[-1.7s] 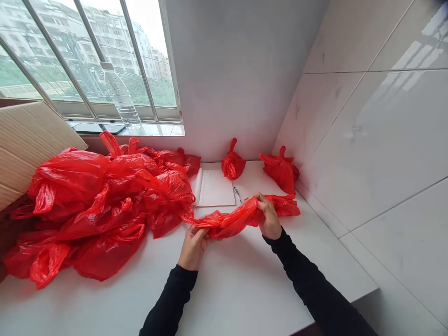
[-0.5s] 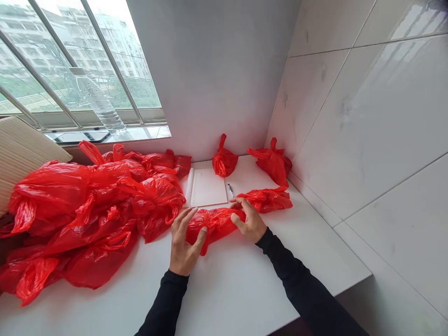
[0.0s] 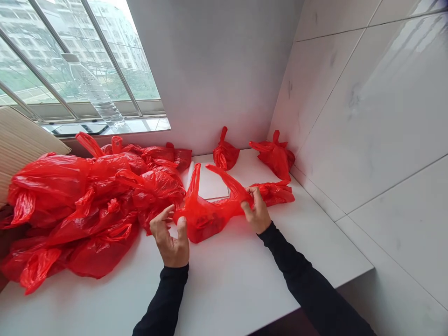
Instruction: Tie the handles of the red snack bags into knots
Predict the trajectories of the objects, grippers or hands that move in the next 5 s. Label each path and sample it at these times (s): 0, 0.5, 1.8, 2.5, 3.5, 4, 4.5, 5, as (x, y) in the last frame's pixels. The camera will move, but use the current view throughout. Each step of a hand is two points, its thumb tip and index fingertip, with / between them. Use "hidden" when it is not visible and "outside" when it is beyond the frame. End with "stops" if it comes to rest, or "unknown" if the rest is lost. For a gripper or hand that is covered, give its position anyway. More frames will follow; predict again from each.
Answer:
red plastic snack bag: (206, 217) (205, 217) (210, 220) (205, 220) (206, 219) (221, 218) (209, 195) (218, 199)
left hand: (184, 217)/(177, 209) (177, 219)/(176, 217) (203, 223)/(189, 210) (173, 221)/(182, 227) (179, 220)/(184, 215) (204, 206)/(192, 191) (177, 152)/(177, 165) (208, 161)/(215, 159)
right hand: (242, 201)/(244, 195) (245, 202)/(251, 192) (219, 226)/(216, 221) (223, 228)/(211, 220) (228, 214)/(227, 199) (234, 189)/(231, 189) (234, 147)/(229, 152) (225, 155)/(220, 155)

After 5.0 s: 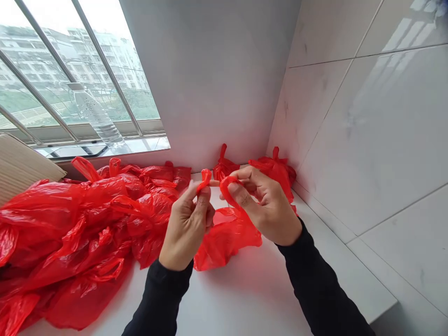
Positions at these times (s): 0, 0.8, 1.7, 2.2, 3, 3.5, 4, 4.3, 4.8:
red plastic snack bag: (224, 237) (228, 253) (218, 248) (220, 239) (224, 202) (204, 204) (218, 216) (236, 226) (208, 214)
left hand: (212, 191)/(219, 187) (222, 198)/(219, 231) (212, 222)/(221, 211) (207, 206)/(219, 199) (185, 187)/(184, 203) unknown
right hand: (231, 187)/(225, 186) (233, 197)/(224, 196) (221, 194)/(211, 190) (218, 204)/(219, 205) (242, 176)/(241, 178) (246, 172)/(245, 173) (249, 170)/(252, 171) (238, 178)/(241, 180) (245, 175)/(243, 170)

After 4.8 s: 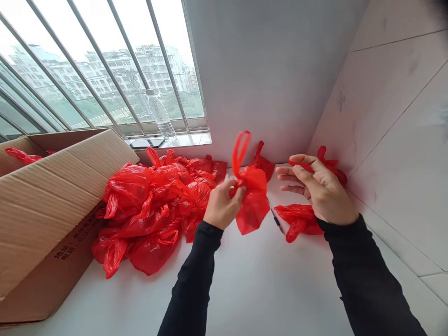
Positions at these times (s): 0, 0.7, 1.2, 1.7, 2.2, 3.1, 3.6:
red plastic snack bag: (251, 201) (188, 151) stops
red plastic snack bag: (299, 220) (299, 220) (286, 216) (270, 216) (261, 209) (261, 195) (253, 199)
left hand: (244, 187)/(242, 194) (204, 168)/(205, 164) (251, 191)/(251, 184) (257, 213)/(261, 198) (249, 195)/(252, 195) (244, 187)/(239, 178) (233, 178)/(235, 178)
right hand: (296, 167)/(291, 162) (286, 211)/(280, 187) (275, 200)/(265, 194) (271, 206)/(264, 205) (268, 194)/(263, 198) (274, 179)/(275, 178) (263, 189)/(263, 180)

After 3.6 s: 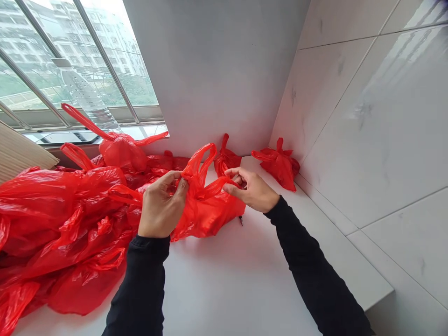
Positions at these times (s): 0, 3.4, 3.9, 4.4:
red plastic snack bag: (206, 205) (205, 214) (201, 209) (201, 226)
right hand: (225, 189)/(226, 179) (233, 180)/(229, 188) (232, 183)/(243, 189) (234, 213)/(233, 213)

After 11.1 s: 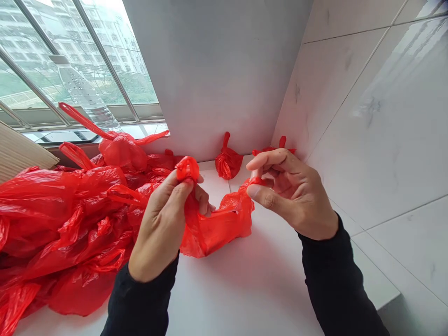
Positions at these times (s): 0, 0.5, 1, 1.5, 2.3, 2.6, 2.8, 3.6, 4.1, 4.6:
red plastic snack bag: (216, 224) (225, 253) (217, 240) (213, 236) (224, 221) (224, 229) (226, 232) (213, 227) (212, 221) (205, 223)
left hand: (195, 180)/(203, 192) (247, 217)/(247, 232) (211, 185)/(215, 219) (227, 210)/(234, 200) (204, 201)/(223, 189) (198, 196)/(216, 185) (207, 192)/(211, 183) (191, 180)/(188, 179) (166, 175)/(155, 172) (153, 172)/(142, 172)
right hand: (251, 188)/(250, 171) (232, 231)/(220, 206) (230, 202)/(221, 194) (223, 196)/(210, 181) (223, 193)/(216, 197) (222, 190)/(230, 203) (226, 186)/(218, 186) (236, 190)/(251, 207) (233, 188)/(252, 205) (230, 190)/(249, 207)

